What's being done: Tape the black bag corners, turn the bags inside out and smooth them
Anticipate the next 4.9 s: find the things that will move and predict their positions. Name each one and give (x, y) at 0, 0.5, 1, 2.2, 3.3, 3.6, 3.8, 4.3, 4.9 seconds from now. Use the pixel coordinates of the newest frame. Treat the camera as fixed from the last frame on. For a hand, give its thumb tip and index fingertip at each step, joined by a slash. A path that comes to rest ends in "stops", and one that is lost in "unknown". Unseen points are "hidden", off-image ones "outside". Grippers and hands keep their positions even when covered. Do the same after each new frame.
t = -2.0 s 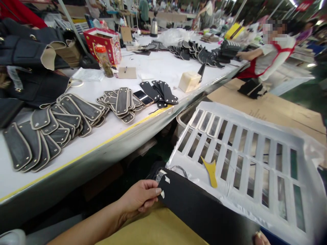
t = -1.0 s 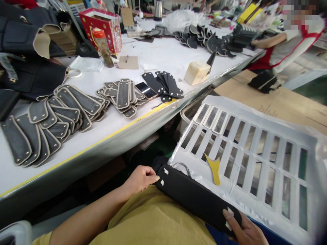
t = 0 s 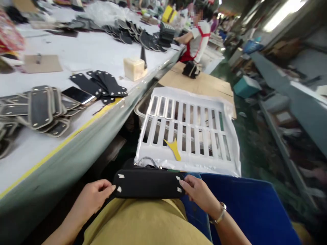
black bag base panel with taped corners: (148, 184) (154, 184) (155, 186) (158, 187) (161, 189) (160, 189) (159, 188) stops
black bag with handle: (146, 169) (155, 169) (158, 169) (160, 171) (167, 174) (166, 173) (165, 170) stops
left hand: (119, 185)/(112, 194) (124, 184)/(113, 195) (124, 185)/(114, 195) (168, 197)/(166, 189) (179, 198)/(187, 186) (178, 198)/(186, 186) (179, 197)/(187, 185) (180, 195)/(187, 186) (187, 183)/(186, 179)
right hand: (182, 182)/(187, 190) (187, 184)/(190, 193) (188, 184)/(190, 193) (188, 185)/(191, 193) (193, 192)/(193, 199) (191, 191)/(192, 198) stops

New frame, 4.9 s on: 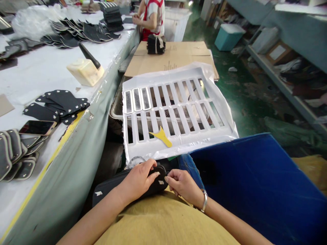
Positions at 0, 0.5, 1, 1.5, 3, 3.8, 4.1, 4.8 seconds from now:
black bag base panel with taped corners: (130, 188) (130, 186) (127, 195) (131, 187) (129, 189) stops
black bag with handle: (134, 168) (135, 166) (127, 174) (133, 168) (132, 169) (130, 171) (130, 169) (126, 171)
left hand: (157, 174)/(157, 169) (155, 176)/(151, 179) (95, 209)/(97, 204) (98, 194)/(100, 193) unknown
right hand: (165, 177)/(169, 183) (162, 184)/(169, 188) (160, 187)/(169, 196) (165, 173)/(172, 184) (163, 177)/(171, 187) (160, 180)/(171, 188) (161, 179)/(172, 187) (158, 178)/(161, 169)

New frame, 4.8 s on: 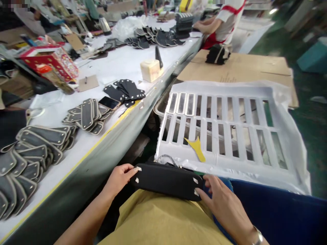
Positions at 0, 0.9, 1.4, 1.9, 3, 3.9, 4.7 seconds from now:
black bag base panel with taped corners: (166, 182) (156, 178) (151, 179) (153, 179) (151, 179) (156, 179) (155, 178)
black bag with handle: (167, 165) (146, 163) (137, 164) (137, 163) (143, 165) (154, 164) (155, 163)
left hand: (138, 168)/(136, 174) (130, 171)/(130, 177) (129, 173)/(128, 176) (129, 173)/(128, 177) (133, 174)/(136, 166) (143, 193)/(142, 177) (143, 185)/(143, 175)
right hand: (197, 188)/(202, 181) (163, 190)/(161, 167) (161, 190)/(159, 166) (161, 190)/(159, 167) (160, 189)/(159, 168) (163, 193)/(162, 167) (162, 190)/(161, 168)

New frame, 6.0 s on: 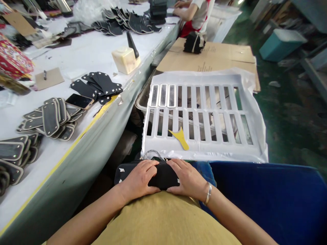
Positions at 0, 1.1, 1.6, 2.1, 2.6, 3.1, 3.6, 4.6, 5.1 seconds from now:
black bag base panel with taped corners: (156, 176) (148, 174) (148, 176) (152, 178) (152, 179) (152, 178) (150, 178) (154, 180) (140, 175)
black bag with handle: (156, 161) (147, 159) (151, 160) (154, 163) (156, 163) (155, 163) (153, 164) (148, 165) (127, 162)
left hand: (158, 189)/(155, 177) (146, 189)/(148, 164) (170, 191)/(173, 173) (178, 187)/(182, 171) (179, 190)/(181, 175) (176, 191)/(179, 175) (172, 192)/(177, 191) (143, 192)/(141, 173) (108, 178)/(110, 176)
right hand: (169, 190)/(166, 163) (147, 173)/(153, 165) (195, 164)/(196, 171) (192, 174)/(193, 181) (185, 177)/(190, 182) (184, 172)/(191, 179) (183, 171)/(189, 178) (163, 192)/(161, 165) (144, 188)/(143, 163)

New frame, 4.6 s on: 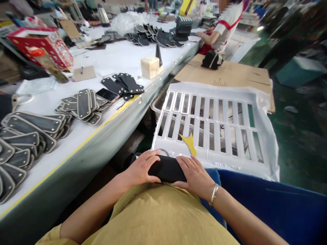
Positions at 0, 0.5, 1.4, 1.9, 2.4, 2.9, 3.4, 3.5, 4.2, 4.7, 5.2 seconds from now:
black bag base panel with taped corners: (168, 170) (155, 164) (153, 162) (155, 165) (155, 167) (161, 168) (164, 167) (161, 166) (159, 167) (157, 168) (160, 168)
black bag with handle: (163, 156) (145, 151) (139, 149) (141, 151) (146, 158) (160, 157) (161, 155) (160, 154) (158, 155) (158, 156) (161, 156)
left hand: (157, 178)/(158, 162) (128, 161)/(128, 160) (132, 156)/(127, 158) (133, 158)/(127, 160) (135, 158)/(135, 154) (145, 156)/(146, 155) (152, 169)/(158, 155) (152, 168)/(159, 156) (151, 174)/(156, 158) (151, 180)/(157, 161) (154, 179)/(158, 157)
right hand: (174, 183)/(175, 159) (157, 176)/(158, 154) (141, 173)/(136, 162) (144, 180)/(139, 167) (166, 185)/(162, 170) (157, 182)/(156, 164) (167, 177)/(170, 157) (162, 178)/(165, 156) (161, 176)/(163, 155) (160, 180)/(161, 158) (162, 180)/(164, 156)

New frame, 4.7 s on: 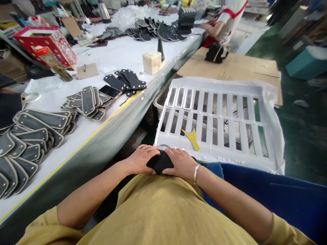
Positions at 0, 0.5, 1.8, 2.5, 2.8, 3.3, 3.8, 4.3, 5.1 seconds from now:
black bag base panel with taped corners: (161, 162) (164, 162) (167, 165) (179, 160) (160, 160) (167, 163) (165, 164) stops
black bag with handle: (161, 150) (164, 151) (168, 174) (179, 163) (157, 172) (163, 174) (162, 175) (161, 176) (163, 178)
left hand: (155, 173)/(161, 155) (158, 172)/(162, 151) (187, 170)/(187, 156) (168, 173)/(179, 151) (146, 169)/(157, 146) (143, 164)/(150, 150) (157, 153)/(158, 148) (138, 157)/(142, 151) (137, 155)/(139, 149)
right hand: (164, 173)/(165, 152) (167, 173)/(168, 150) (197, 169)/(194, 158) (187, 173)/(184, 153) (168, 173)/(166, 150) (166, 155)/(166, 153) (168, 155)/(168, 153) (191, 166)/(186, 157) (196, 166)/(191, 159)

